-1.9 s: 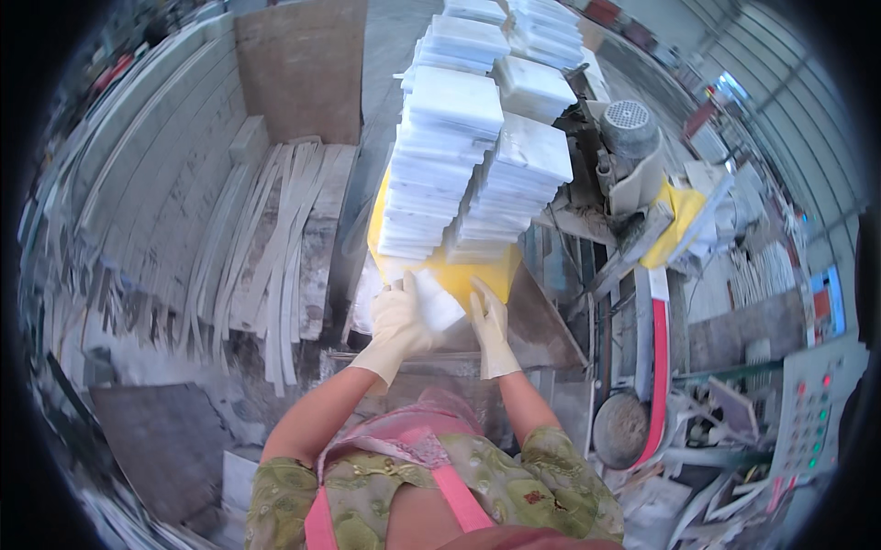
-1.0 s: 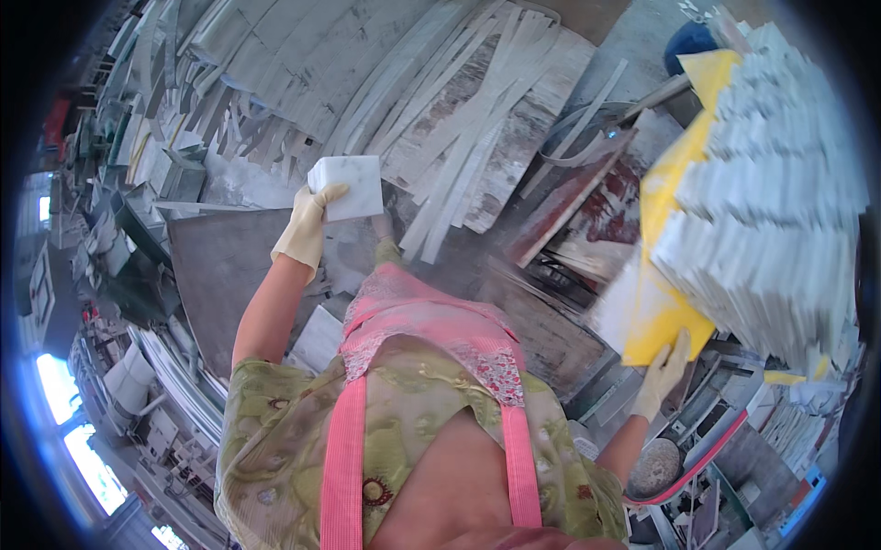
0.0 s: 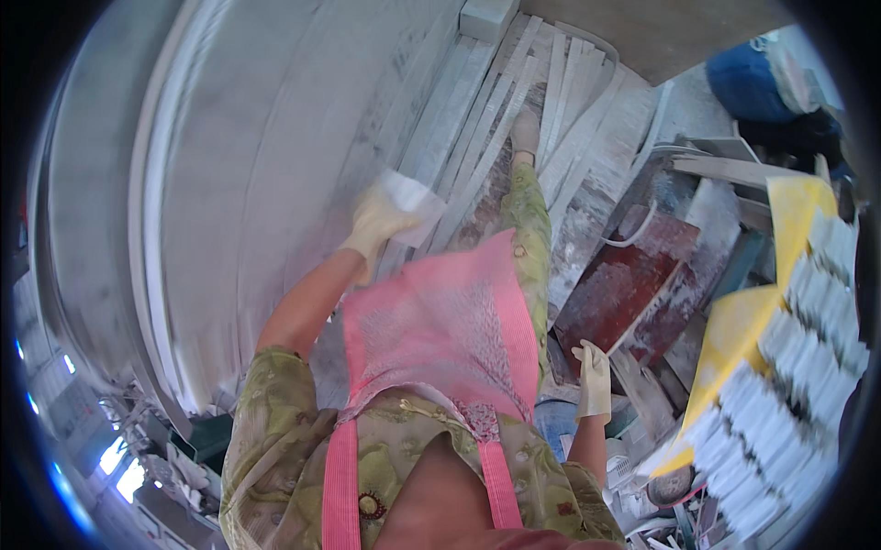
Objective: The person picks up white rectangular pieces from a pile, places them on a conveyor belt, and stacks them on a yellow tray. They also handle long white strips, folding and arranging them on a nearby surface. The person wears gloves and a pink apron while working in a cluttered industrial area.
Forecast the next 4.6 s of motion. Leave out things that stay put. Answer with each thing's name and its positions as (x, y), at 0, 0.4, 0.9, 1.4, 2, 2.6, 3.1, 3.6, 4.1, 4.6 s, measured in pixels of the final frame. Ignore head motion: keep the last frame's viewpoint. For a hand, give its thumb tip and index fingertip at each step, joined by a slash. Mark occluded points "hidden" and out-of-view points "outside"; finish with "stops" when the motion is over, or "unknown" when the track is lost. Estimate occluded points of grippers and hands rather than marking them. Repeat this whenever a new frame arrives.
small stack of white square tiles: (409, 209) (481, 63) (485, 56) (482, 44) (475, 40) stops
long white strip: hidden hidden hidden (481, 108) (481, 108) (477, 124) (482, 147) (470, 140) (466, 144) hidden
left hand: (414, 219)/(388, 182) (460, 76)/(482, 40) (460, 64)/(489, 34) (459, 54)/(475, 24) (458, 163)/(446, 133) (419, 230)/(413, 223) (411, 243)/(408, 239) (403, 248)/(402, 245) (397, 246)/(397, 246) (376, 284)/(378, 273)
right hand: (586, 348)/(581, 343) (573, 291)/(565, 290) (573, 286)/(565, 286) (600, 232)/(594, 234) (520, 34)/(501, 37) (505, 60)/(510, 57) (513, 47)/(500, 59) (500, 45)/(504, 55) (509, 67)/(510, 70) (539, 367)/(543, 366)

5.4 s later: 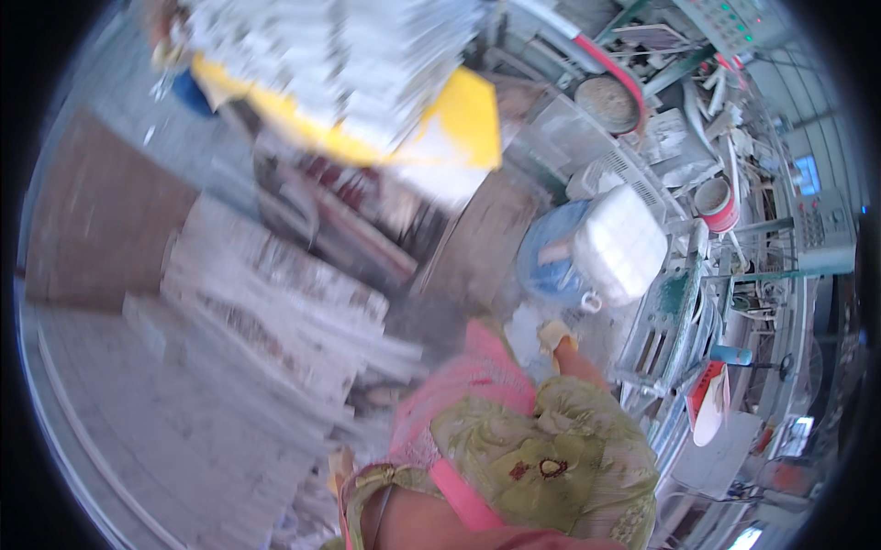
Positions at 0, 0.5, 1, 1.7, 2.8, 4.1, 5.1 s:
bunch of white square tiles: hidden (612, 183) (612, 183) (612, 183) (613, 182) (621, 78) (494, 91)
left hand: (346, 425)/(350, 427) (514, 221)/(518, 223) (556, 151)/(558, 150) (621, 113)/(626, 115) (544, 157)/(535, 161) (587, 98)/(580, 103) (455, 133)/(440, 134)
right hand: (533, 332)/(535, 334) (567, 247)/(562, 255) (600, 230)/(590, 238) (627, 195)/(624, 200) (607, 184)/(612, 191) (623, 83)/(615, 79) (489, 92)/(478, 89)

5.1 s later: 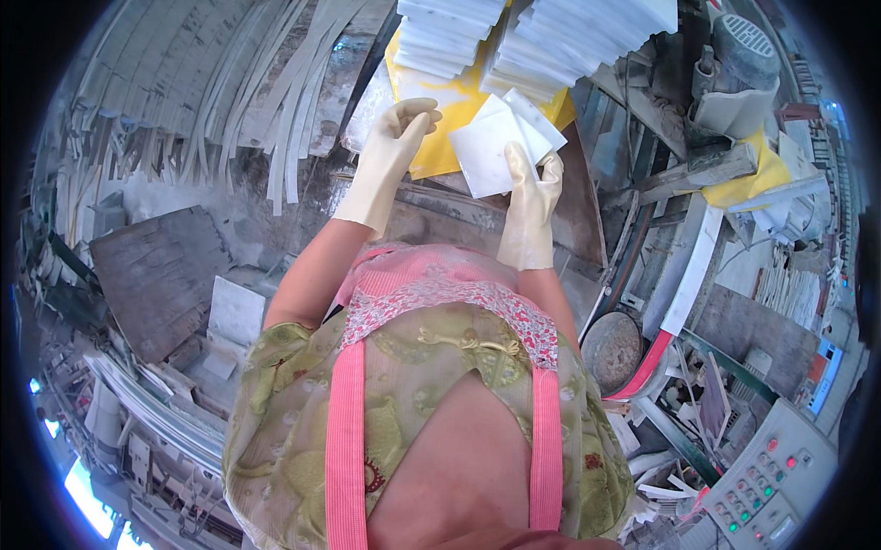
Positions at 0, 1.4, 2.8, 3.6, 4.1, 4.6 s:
bunch of white square tiles: (501, 143) (490, 159) (501, 146) (565, 164) (482, 144) (461, 145)
left hand: (427, 116)/(433, 108) (450, 145)/(466, 142) (364, 122)/(374, 119) (390, 117)/(399, 117) (385, 113)/(400, 110) (407, 116)/(425, 119)
right hand: (509, 147)/(518, 140) (538, 156)/(520, 166) (525, 148)/(522, 152) (588, 178)/(595, 154) (536, 151)/(529, 142) (504, 131)/(493, 120)

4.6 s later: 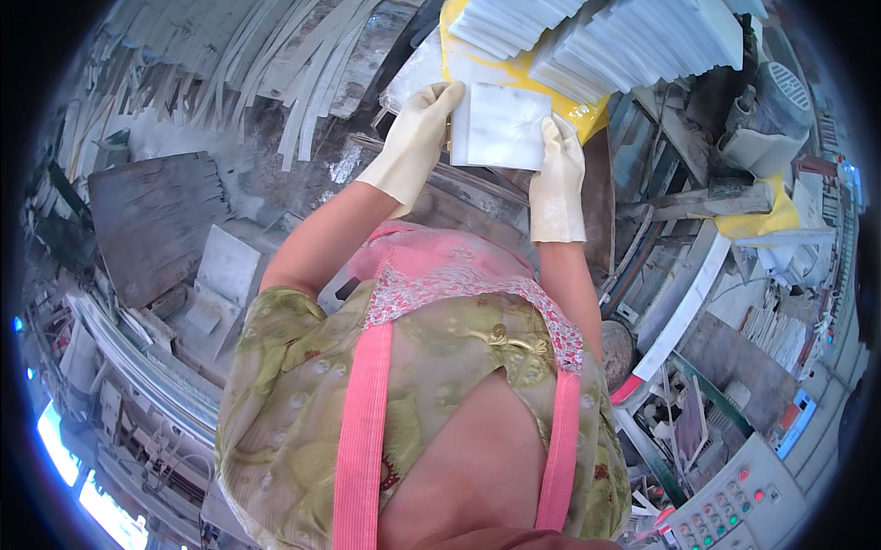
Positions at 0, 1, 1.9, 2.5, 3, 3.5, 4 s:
bunch of white square tiles: (500, 126) (495, 134) (436, 127) (474, 129) (473, 131) (469, 124) (455, 90)
white square tile: (552, 137) (552, 137) (542, 123) (553, 157) (521, 145) (523, 147) hidden
left hand: (455, 86)/(469, 93) (492, 131)/(488, 110) (420, 115)/(426, 117) (469, 113)/(471, 117) (475, 104)/(484, 114) (475, 115)/(466, 106) (464, 71)/(449, 59)
right hand: (549, 121)/(538, 108) (527, 131)/(521, 117) (536, 148)/(548, 107) (586, 133)/(564, 125) (553, 114)/(544, 110) (532, 104)/(536, 106) (633, 361)/(650, 364)

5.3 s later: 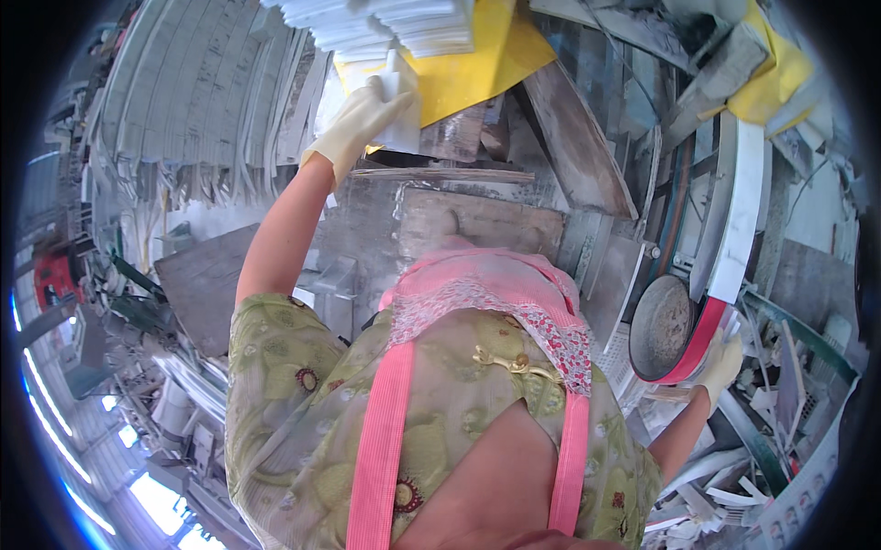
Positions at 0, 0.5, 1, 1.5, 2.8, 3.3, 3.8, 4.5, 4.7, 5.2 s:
bunch of white square tiles: (392, 113) (398, 108) (413, 95) (417, 97) (407, 105) (398, 115) (380, 99) (386, 93) (389, 95) (405, 94)
few white marble tiles: (713, 351) (454, 107) (426, 91) hidden hidden hidden hidden hidden hidden hidden
few white marble tiles: hidden hidden hidden hidden hidden (717, 300) (711, 311) (715, 276) (716, 268) (731, 247)
left hand: (410, 95)/(379, 95) (420, 83)/(403, 90) (437, 108)/(394, 79) (441, 115)/(384, 75) (423, 147)/(396, 93) (414, 101)/(376, 99) (386, 86)/(354, 84) (390, 78)/(358, 76) (397, 79)/(362, 78) (427, 81)/(396, 88)
right hand: (718, 324)/(729, 326) (456, 101)/(465, 104) (439, 87)/(440, 80) (406, 65)/(406, 69) (390, 57)/(398, 77) (395, 64)/(394, 59) (690, 309)/(724, 300) (701, 287)/(728, 268) (706, 283)/(730, 260) (730, 234)/(740, 228)

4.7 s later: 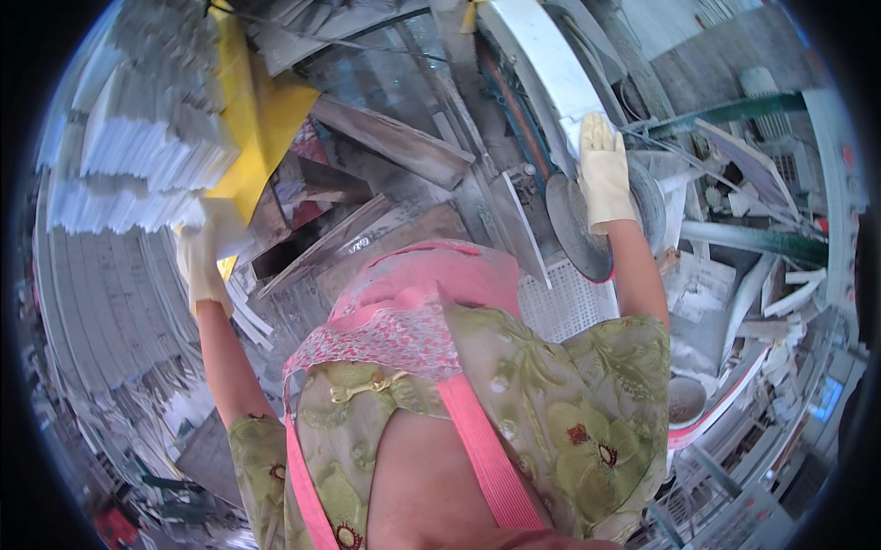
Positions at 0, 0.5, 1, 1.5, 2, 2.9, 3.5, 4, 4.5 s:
bunch of white square tiles: (220, 227) (222, 221) (222, 224) (228, 221) (221, 227) (229, 214) (227, 199) (230, 220) (228, 229)
few white marble tiles: (585, 135) (572, 105) (222, 203) hidden hidden hidden hidden hidden hidden
white marble tile: hidden hidden hidden (574, 101) (580, 98) (499, 46) (234, 201) hidden hidden
left hand: (214, 214)/(197, 228) (224, 203)/(218, 220) (215, 202)/(196, 192) (219, 209)/(185, 213) (208, 218)/(179, 224) (237, 200)/(192, 210) (239, 185)/(203, 190) (228, 208)/(182, 214) (221, 220)/(181, 224)
right hand: (587, 156)/(590, 117) (557, 96)/(567, 83) (222, 208)/(239, 203) (540, 104)/(535, 86) (570, 110)/(579, 80) (486, 35)/(488, 38) (231, 230)/(230, 198) (497, 22)/(514, 17) (495, 17)/(523, 2)

